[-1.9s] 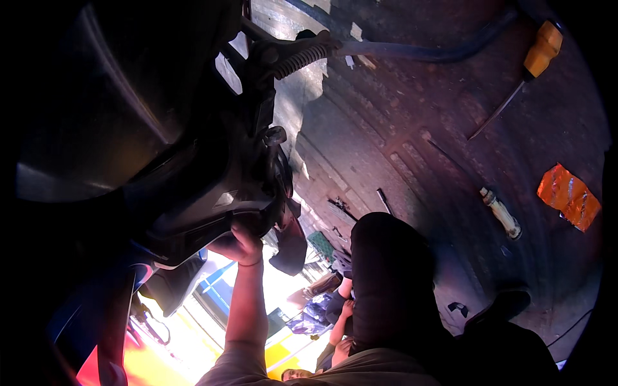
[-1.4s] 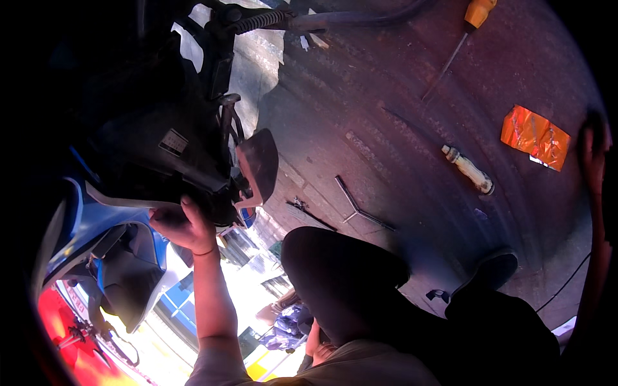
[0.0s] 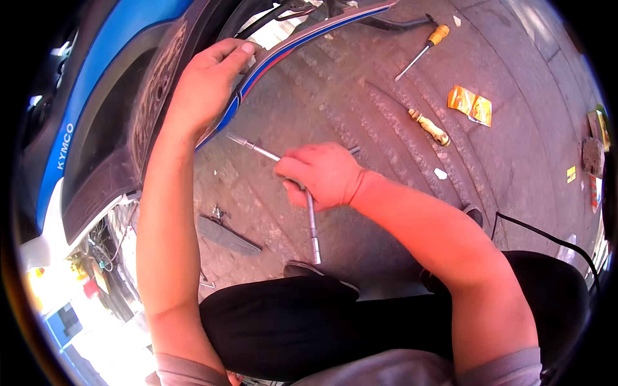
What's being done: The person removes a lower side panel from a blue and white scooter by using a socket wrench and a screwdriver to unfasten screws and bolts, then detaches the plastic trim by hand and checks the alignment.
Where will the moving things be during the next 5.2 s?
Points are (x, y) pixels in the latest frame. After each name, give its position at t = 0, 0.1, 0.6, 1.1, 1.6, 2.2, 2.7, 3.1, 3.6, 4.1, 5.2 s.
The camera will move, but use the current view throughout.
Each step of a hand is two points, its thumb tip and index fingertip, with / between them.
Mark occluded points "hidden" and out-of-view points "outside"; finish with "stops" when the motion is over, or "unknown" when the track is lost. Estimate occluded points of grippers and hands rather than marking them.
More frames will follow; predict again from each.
Y-shaped metal socket wrench: (303, 172) (307, 166) (298, 23) (298, 9) (287, 27) (401, 8) (306, 27) (304, 24) (290, 28) (286, 14) (290, 14)
long side trim panel with blue and red stripe: (263, 64) (268, 58) outside stops
left hand: (253, 46)/(257, 50) (248, 42)/(258, 46) (261, 1)/(278, 6) outside outside/(285, 5) (256, 21)/(281, 20) (267, 1)/(281, 5) outside/(278, 2) outside (463, 19)/(386, 23) (321, 39)/(337, 36)
right hand: (295, 186)/(284, 173) (299, 175)/(283, 163) (287, 13)/(276, 28) outside/(283, 8) (276, 6)/(269, 12) outside (291, 12)/(272, 21) (290, 6)/(277, 12) (277, 11)/(268, 15) (263, 36)/(257, 40) (234, 47)/(266, 49)

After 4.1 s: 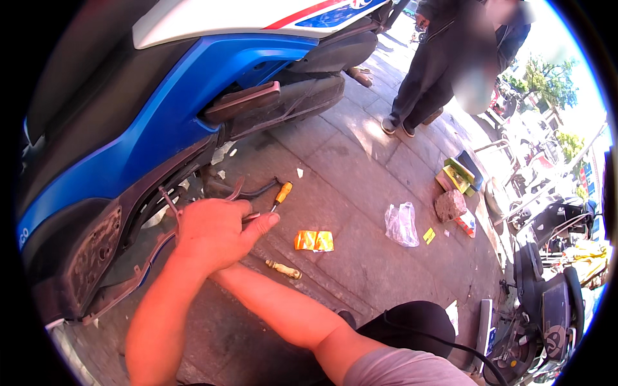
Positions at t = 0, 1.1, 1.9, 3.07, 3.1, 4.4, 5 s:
Y-shaped metal socket wrench: (183, 218) (186, 225) (194, 229) (196, 226) (197, 227) (193, 231) (203, 230)
left hand: (272, 225)/(237, 228) (203, 236)/(212, 231) (183, 201)/(191, 208) (180, 185)/(184, 198) (179, 184)/(183, 197) (172, 182)/(179, 194) (172, 177)/(182, 190)
right hand: (170, 230)/(165, 228) (173, 267)/(182, 259) (205, 263)/(188, 265) (201, 283)/(190, 247) (201, 299)/(184, 265) (217, 261)/(214, 222) (214, 297)/(182, 264)

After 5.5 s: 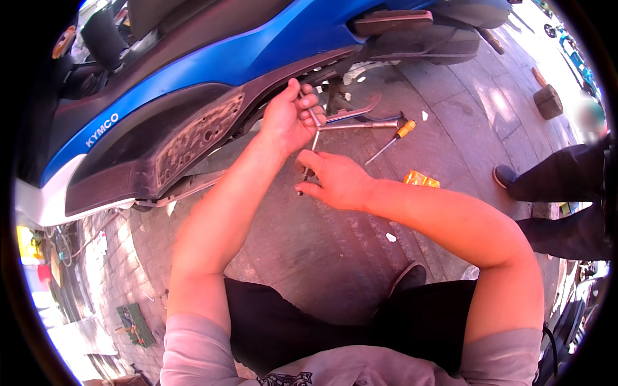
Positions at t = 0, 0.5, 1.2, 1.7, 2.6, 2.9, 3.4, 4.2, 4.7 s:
Y-shaped metal socket wrench: (320, 127) (316, 133) (314, 129) (311, 132) (306, 134) (316, 133) (314, 133) (307, 132) (309, 135)
left hand: (295, 78)/(308, 92) (304, 85)/(305, 101) (306, 111)/(309, 130) (310, 111)/(314, 127) (307, 96)/(308, 117) (315, 92)/(314, 111) (311, 87)/(313, 108) (310, 111)/(303, 129) (312, 111)/(310, 128)
right hand: (304, 187)/(301, 168) (366, 155)/(353, 157) (357, 126)/(340, 129) (258, 191)/(252, 181) (267, 156)/(265, 150) (301, 186)/(293, 177) (382, 163)/(373, 170) (353, 151)/(362, 158) (258, 163)/(253, 168)

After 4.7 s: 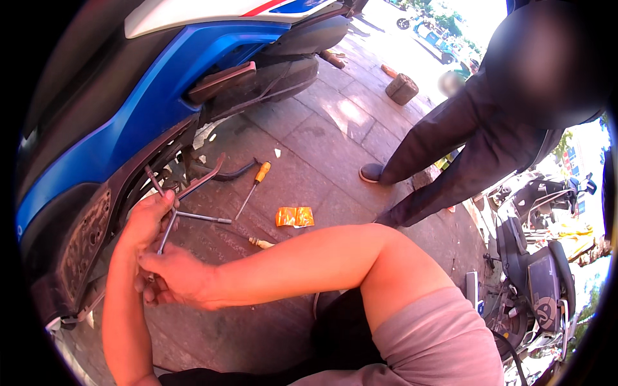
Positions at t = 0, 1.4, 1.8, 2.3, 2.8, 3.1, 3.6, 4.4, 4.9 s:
Y-shaped metal socket wrench: (176, 213) (186, 205) (187, 196) (178, 206) (186, 205) (182, 207) (183, 201) (220, 297) (228, 297)
small metal bolt: hidden hidden hidden hidden hidden (149, 165) (148, 164) (158, 313) (132, 344)
left hand: (173, 189)/(175, 205) (169, 170)/(174, 189) (168, 162)/(173, 178) (167, 169)/(172, 185) (162, 166)/(172, 177) (149, 169)/(162, 168) (147, 169)/(151, 166) (149, 311)/(149, 312) (149, 348)/(142, 343)
right hand: (142, 254)/(141, 260) (212, 232)/(213, 225) (188, 283)/(172, 263) (195, 266)/(184, 243) (179, 226)/(182, 199) (177, 215)/(171, 189) (185, 216)/(176, 190) (235, 303)/(221, 303) (240, 300)/(234, 300)

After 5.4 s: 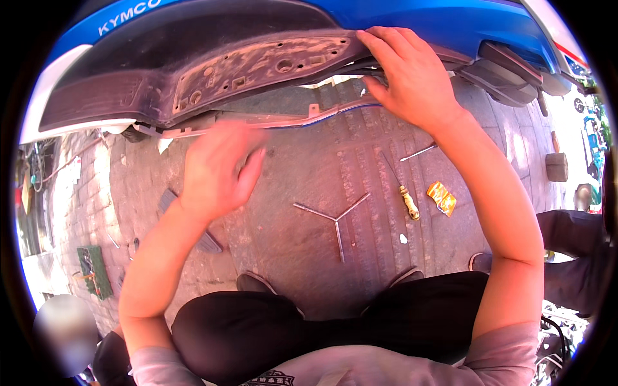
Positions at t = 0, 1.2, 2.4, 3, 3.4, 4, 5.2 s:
long side trim panel with blue and red stripe: (309, 120) (309, 120) (309, 120) (309, 120) (309, 120) (288, 114) (313, 123)
black scooter footboard panel: (256, 69) (228, 80) (224, 75) (209, 77) (207, 77) (208, 78) (239, 74)
left hand: (258, 154)/(262, 134) (303, 75)/(311, 62) (148, 121)/(161, 121) (162, 134)/(158, 119) (166, 138)/(169, 117) (163, 128)/(131, 122) (102, 141)/(90, 130)
right hand: (374, 67)/(367, 45) (301, 28)/(322, 42) (251, 99)/(220, 69) (247, 84)/(215, 66) (251, 82)/(217, 64) (207, 104)/(181, 79) (201, 116)/(178, 85)

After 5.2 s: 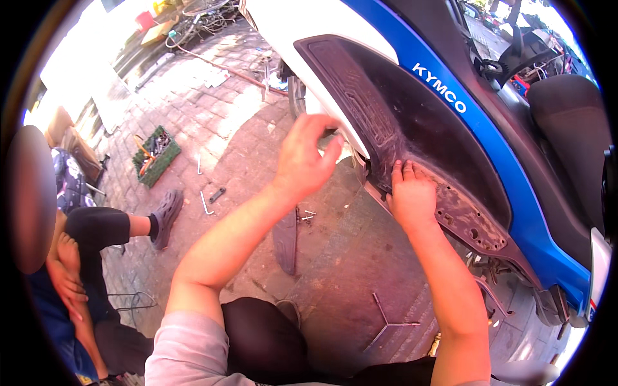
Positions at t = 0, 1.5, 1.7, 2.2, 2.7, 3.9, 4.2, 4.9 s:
black scooter footboard panel: (439, 198) (480, 227) (480, 227) (484, 227) (481, 233) (451, 204) (445, 203) (437, 199)
left hand: (339, 142)/(335, 118) (428, 167)/(433, 135) (459, 243)/(481, 214) (462, 237)/(495, 230) (462, 235)/(494, 230) (468, 245)/(494, 233) (470, 247)/(490, 236) (479, 250)/(489, 240)
right hand: (393, 195)/(401, 161) (494, 269)/(495, 266) (517, 268)/(513, 269) (534, 275)/(527, 276) (531, 272)/(527, 268) stops

